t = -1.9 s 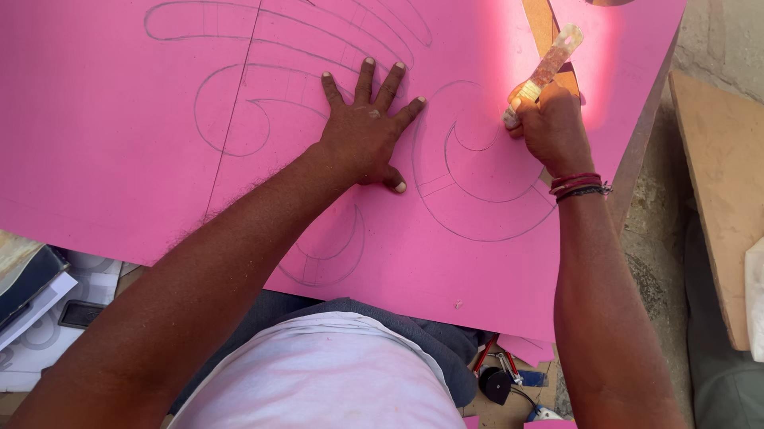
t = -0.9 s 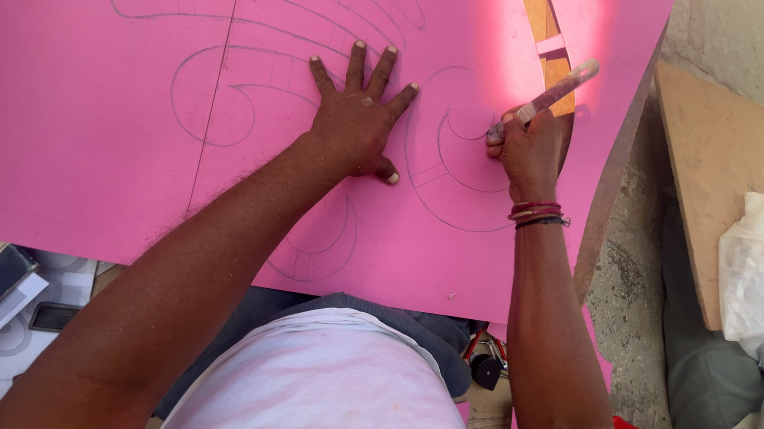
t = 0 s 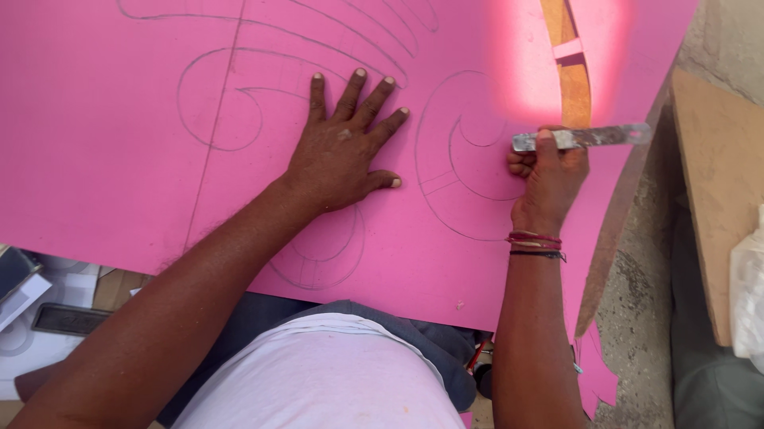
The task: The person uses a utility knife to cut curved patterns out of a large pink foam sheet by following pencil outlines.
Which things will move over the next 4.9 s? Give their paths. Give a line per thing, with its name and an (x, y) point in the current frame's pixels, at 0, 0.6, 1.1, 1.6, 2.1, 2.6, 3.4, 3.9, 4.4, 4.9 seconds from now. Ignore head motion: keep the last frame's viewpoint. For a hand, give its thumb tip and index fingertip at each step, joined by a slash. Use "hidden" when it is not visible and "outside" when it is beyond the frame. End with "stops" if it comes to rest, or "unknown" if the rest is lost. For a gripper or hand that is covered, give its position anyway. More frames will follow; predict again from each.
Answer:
flat metal utility knife: (580, 138) (526, 70) (558, 97) (533, 102) (500, 80) (489, 87) (490, 110) (494, 127) (512, 80) (498, 70)
left hand: (401, 187)/(403, 109) (403, 181)/(400, 111) (395, 172)/(389, 99) (395, 163)/(384, 97) (399, 184)/(383, 86) (397, 183)/(383, 88) (395, 185)/(382, 89) stops
right hand: (545, 130)/(545, 131) (492, 76)/(496, 69) (522, 94)/(529, 87) (496, 109)/(494, 110) (477, 100)/(472, 107) (463, 108)/(468, 115) (483, 126)/(478, 126) (482, 135)/(476, 136) (475, 98)/(476, 98) (470, 91)/(466, 92)

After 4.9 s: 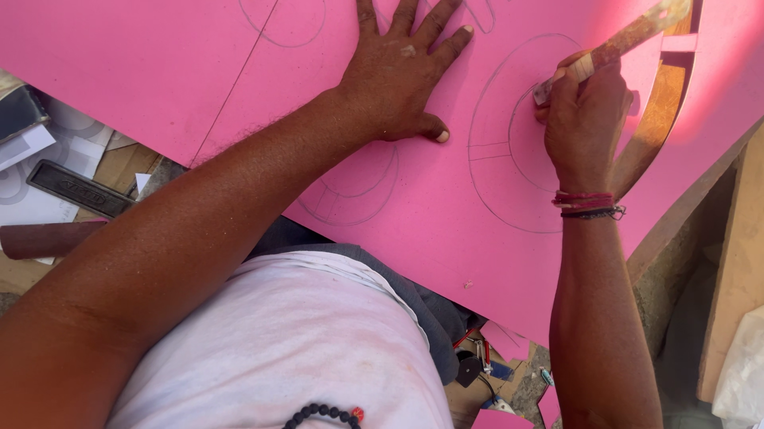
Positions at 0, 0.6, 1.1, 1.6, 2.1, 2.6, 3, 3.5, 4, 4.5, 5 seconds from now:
flat metal utility knife: (609, 50) (574, 64) (575, 83) (570, 97) (554, 112) (572, 132) (495, 143) (502, 139) (561, 157) (723, 237) (716, 189)
large pink foam sheet: (375, 67) (375, 67) (375, 67) (375, 67) (375, 67) (375, 67) (375, 67) (375, 67) (375, 67) outside outside
left hand: (439, 143)/(463, 30) (434, 143)/(460, 33) (435, 144)/(464, 30) (435, 143)/(465, 29) (436, 141)/(464, 26) (441, 141)/(471, 26) (413, 118)/(433, 3) (414, 116)/outside (362, 161)/(390, 67) (284, 187)/(327, 132) (278, 189)/(315, 138)
right hand: (567, 66)/(560, 66) (546, 87)/(541, 95) (547, 102)/(548, 113) (557, 115)/(546, 113) (557, 119)/(549, 113) (567, 126)/(549, 118) (514, 123)/(521, 119) (514, 117)/(530, 108) (556, 136)/(561, 129) (704, 217)/(694, 211) (686, 180)/(675, 175)

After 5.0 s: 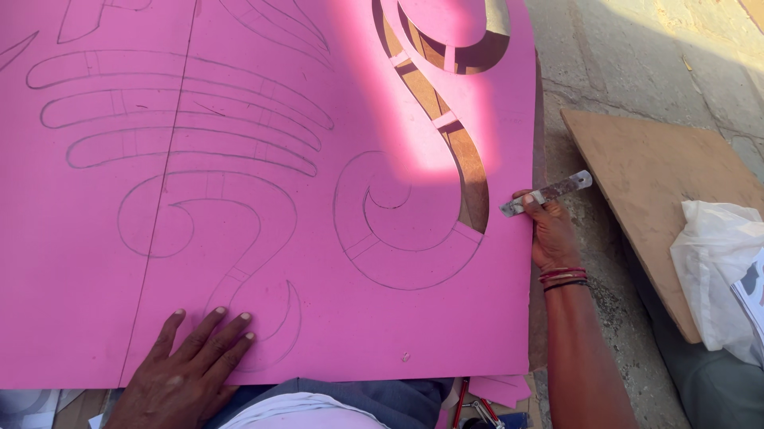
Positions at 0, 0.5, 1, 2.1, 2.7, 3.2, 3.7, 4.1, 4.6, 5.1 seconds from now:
flat metal utility knife: (547, 193) (549, 232) (541, 261) (515, 273) (556, 221) (371, 126) (362, 145) (359, 167) (363, 165) (365, 164)
large pink foam sheet: (251, 167) (269, 158) (301, 146) (325, 156) (301, 206) stops
left hand: (239, 389)/(249, 332) (218, 375)/(222, 318) (187, 324)/(194, 272) (240, 216)/(243, 194) (394, 247)/(387, 205) (393, 247)/(387, 202) (392, 253)/(386, 208) (393, 258)/(386, 213) (392, 270)/(384, 221) (391, 274)/(383, 225)
right hand: (526, 198)/(519, 198) (529, 232)/(523, 231) (521, 258)/(515, 257) (498, 272)/(492, 272) (529, 211)/(529, 206) (358, 143)/(353, 144) (352, 162)/(350, 159) (358, 166)/(347, 169) (363, 171)/(348, 174) (360, 174)/(351, 177)

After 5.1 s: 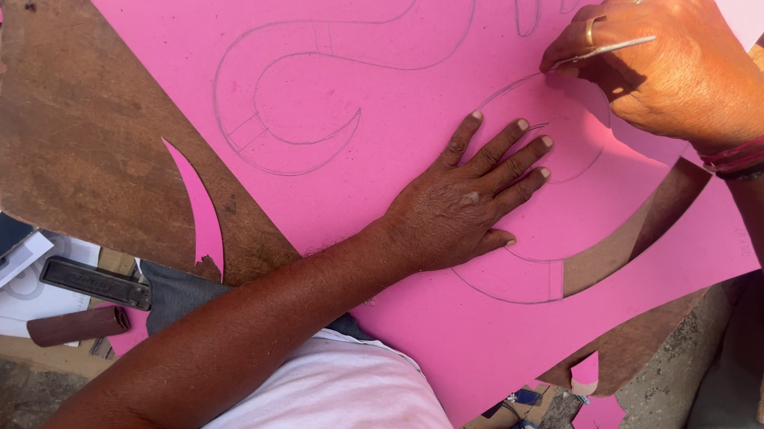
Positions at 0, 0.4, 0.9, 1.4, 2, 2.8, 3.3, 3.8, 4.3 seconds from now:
flat metal utility knife: (599, 51) (612, 46) (632, 44) (641, 46) (660, 44) (675, 66) (688, 84) (684, 104) (682, 125)
right hand: (573, 65)/(552, 63) (570, 71)/(561, 62) (577, 67)/(578, 59) (598, 69)/(592, 65) (608, 80)/(610, 76) (628, 105)/(644, 117) (630, 117)/(641, 139) (625, 128)/(616, 157) (617, 139)/(606, 151)

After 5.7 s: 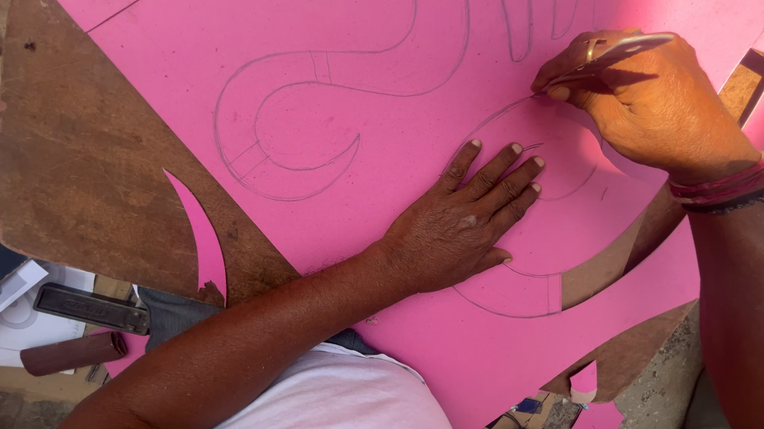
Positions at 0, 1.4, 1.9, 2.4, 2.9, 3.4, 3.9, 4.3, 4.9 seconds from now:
flat metal utility knife: (603, 62) (600, 68) (623, 67) (625, 66) (665, 84) (680, 105) (656, 170) (721, 189) (733, 298)
large pink foam sheet: (451, 126) (451, 126) (451, 126) (451, 126) (451, 126) (451, 126) (451, 126) (452, 73) (434, 78)
left hand: (506, 264)/(535, 189) (502, 261)/(529, 185) (500, 263)/(526, 187) (496, 260)/(525, 183) (493, 258)/(524, 182) (491, 257)/(520, 180) (488, 255)/(518, 179) outside unknown
right hand: (559, 88)/(545, 80) (561, 82)/(556, 76) (580, 86)/(576, 81) (602, 90)/(595, 98) (629, 132)/(632, 132) (616, 131)/(610, 151) (601, 168)/(591, 171) (654, 168)/(643, 167) (694, 260)/(695, 252)

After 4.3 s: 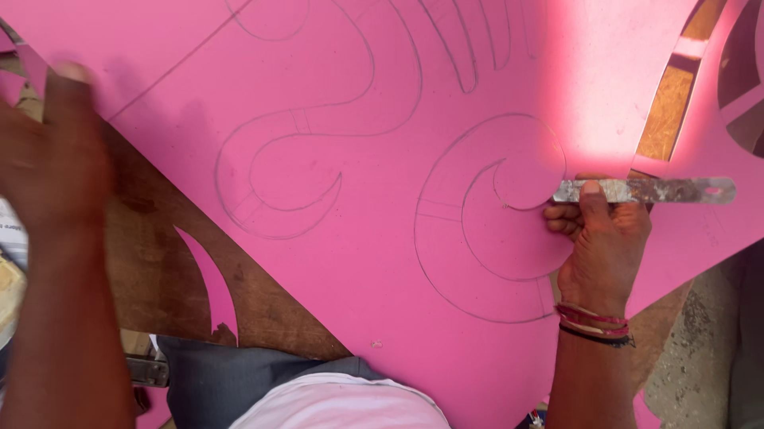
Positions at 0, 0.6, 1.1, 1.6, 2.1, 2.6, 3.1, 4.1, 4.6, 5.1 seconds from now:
flat metal utility knife: (645, 191) (695, 284) outside outside (630, 63) (614, 55) (623, 56) (622, 24) (609, 30) (600, 41)
large pink foam sheet: (412, 131) (405, 134) (417, 56) (382, 64) (375, 102) stops
right hand: (590, 181)/(582, 182) (655, 255)/(654, 248) (751, 191)/(753, 185) outside (576, 70)/(576, 72) (564, 63)/(566, 62) (570, 63)/(578, 54) (573, 52)/(583, 44) (557, 52)/(559, 52) (554, 62)/(551, 56)

